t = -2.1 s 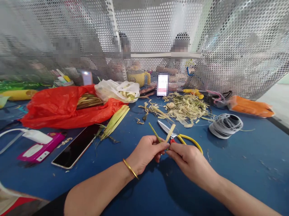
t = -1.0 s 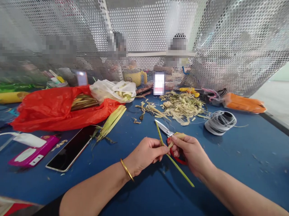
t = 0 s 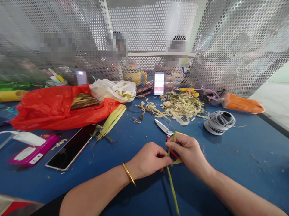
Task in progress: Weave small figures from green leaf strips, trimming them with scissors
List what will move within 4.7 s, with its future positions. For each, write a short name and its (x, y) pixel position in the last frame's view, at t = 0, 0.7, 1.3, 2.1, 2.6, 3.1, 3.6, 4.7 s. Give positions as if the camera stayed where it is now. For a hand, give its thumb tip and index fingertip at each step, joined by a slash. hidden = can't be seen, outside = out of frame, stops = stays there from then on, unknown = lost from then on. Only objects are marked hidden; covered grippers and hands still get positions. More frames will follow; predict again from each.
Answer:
woven green leaf strip figure: (169, 162) (169, 165) (162, 141) (163, 145) (169, 169) (164, 153) (163, 142) (164, 143)
left hand: (173, 159)/(170, 169) (175, 163)/(171, 171) (168, 138)/(168, 141) (170, 144)/(168, 145) (174, 165)/(168, 178) (166, 144)/(166, 156) (164, 139)/(169, 146) (170, 143)/(171, 143)
right hand: (167, 141)/(175, 151) (173, 135)/(176, 143) (169, 152)/(161, 149) (159, 170)/(161, 173) (166, 143)/(165, 142) (173, 143)/(170, 144) (171, 150)/(166, 147) (166, 151)/(162, 152)

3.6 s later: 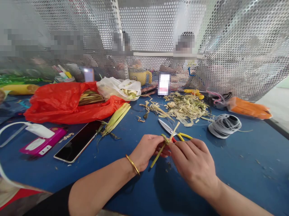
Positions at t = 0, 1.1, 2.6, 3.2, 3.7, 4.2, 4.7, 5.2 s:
woven green leaf strip figure: (167, 142) (168, 143) (172, 143) (168, 141) (169, 144) (168, 147) (169, 148) (173, 154)
left hand: (168, 139)/(172, 146) (174, 143)/(175, 143) (173, 148)/(173, 146) (170, 142)/(168, 138) (171, 147)/(166, 141) (170, 147)/(165, 141) (174, 150)/(168, 145) (177, 158)/(175, 163)
right hand: (175, 150)/(169, 147) (170, 150)/(166, 151) (175, 141)/(179, 146) (174, 143)/(172, 144) (171, 139)/(173, 148) (170, 143)/(174, 151) (169, 144)/(171, 142) (173, 139)/(176, 147)

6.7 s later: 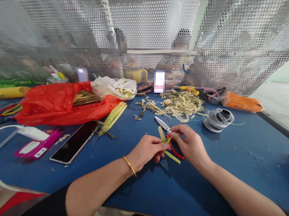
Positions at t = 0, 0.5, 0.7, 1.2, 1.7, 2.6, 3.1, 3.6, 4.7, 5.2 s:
woven green leaf strip figure: (166, 146) (163, 138) (164, 138) (162, 139) (165, 143) (167, 147) (163, 139) (162, 138) (166, 147) (170, 149)
left hand: (171, 145)/(168, 152) (170, 139)/(168, 144) (170, 139)/(168, 141) (168, 137)/(166, 139) (168, 136)/(166, 144) (173, 149)/(170, 153) (167, 131)/(168, 143) (172, 141)/(167, 145) (170, 137)/(175, 151) (174, 147)/(173, 156)
right hand: (172, 132)/(171, 133) (162, 153)/(160, 151) (164, 152)/(163, 153) (159, 168)/(159, 167) (172, 130)/(174, 140) (170, 133)/(175, 141) (168, 134)/(171, 144) (167, 146)/(169, 153) (179, 124)/(175, 125) (171, 132)/(176, 140)

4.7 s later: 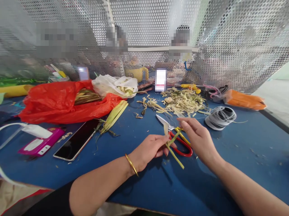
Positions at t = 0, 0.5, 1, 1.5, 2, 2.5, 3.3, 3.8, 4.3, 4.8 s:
woven green leaf strip figure: (168, 145) (171, 146) (163, 135) (164, 137) (167, 127) (164, 128) (170, 159) (169, 158) (165, 145) (166, 140)
left hand: (172, 135)/(177, 149) (175, 144)/(174, 153) (166, 130)/(170, 133) (172, 136)/(170, 137) (160, 142)/(171, 127) (166, 128)/(170, 127) (180, 157)/(178, 168) (179, 150)/(174, 166) (170, 137)/(169, 151) (166, 138)/(174, 142)
right hand: (181, 122)/(177, 123) (173, 130)/(177, 138) (168, 149)/(162, 148) (165, 154)/(167, 162) (175, 143)/(173, 145) (174, 139)/(169, 137) (167, 141)/(168, 144) (170, 139)/(171, 142) (172, 141)/(169, 142) (171, 144)/(170, 148)

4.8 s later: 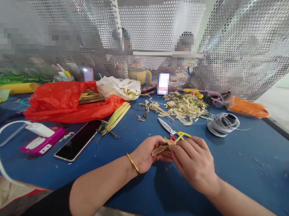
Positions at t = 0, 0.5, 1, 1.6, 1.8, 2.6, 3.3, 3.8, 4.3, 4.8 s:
woven green leaf strip figure: (169, 144) (170, 140) (170, 141) (169, 142) (172, 142) (167, 137) (171, 142) (169, 136) (169, 139) (169, 142)
left hand: (168, 142)/(176, 147) (174, 141)/(177, 143) (174, 144)/(177, 144) (172, 138)/(174, 141) (174, 141)/(174, 143) (170, 138)/(167, 138) (177, 145)/(177, 146) (173, 138)/(176, 138) (175, 142)/(168, 138) (170, 146)/(167, 142)
right hand: (174, 148)/(172, 153) (164, 158)/(157, 152) (163, 158)/(159, 156) (172, 140)/(175, 147) (170, 141)/(174, 147) (174, 150)/(166, 149) (174, 138)/(175, 144) (178, 138)/(173, 138) (173, 138)/(171, 141) (171, 142)/(171, 146)

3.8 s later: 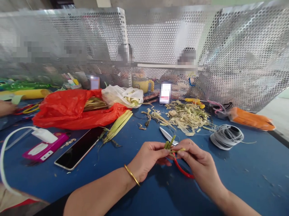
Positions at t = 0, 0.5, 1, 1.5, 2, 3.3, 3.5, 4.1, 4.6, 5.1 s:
woven green leaf strip figure: (171, 148) (170, 151) (170, 154) (170, 158) (171, 158) (176, 169) (176, 168) (171, 156) (174, 140) (171, 140)
left hand: (175, 150)/(177, 150) (177, 155)/(170, 150) (171, 158)/(168, 153) (169, 162)/(170, 159) (170, 161)/(169, 156) (184, 171)/(176, 179) (182, 173)/(174, 181) (180, 159)/(172, 168) (182, 140)/(177, 148) (179, 138)/(177, 148)
right hand: (179, 150)/(174, 150) (175, 150)/(173, 153) (172, 154)/(173, 159) (174, 157)/(175, 160) (173, 155)/(175, 154) (172, 152)/(175, 158) (173, 152)/(176, 157) (175, 150)/(177, 158) (190, 140)/(187, 133) (177, 157)/(169, 151)

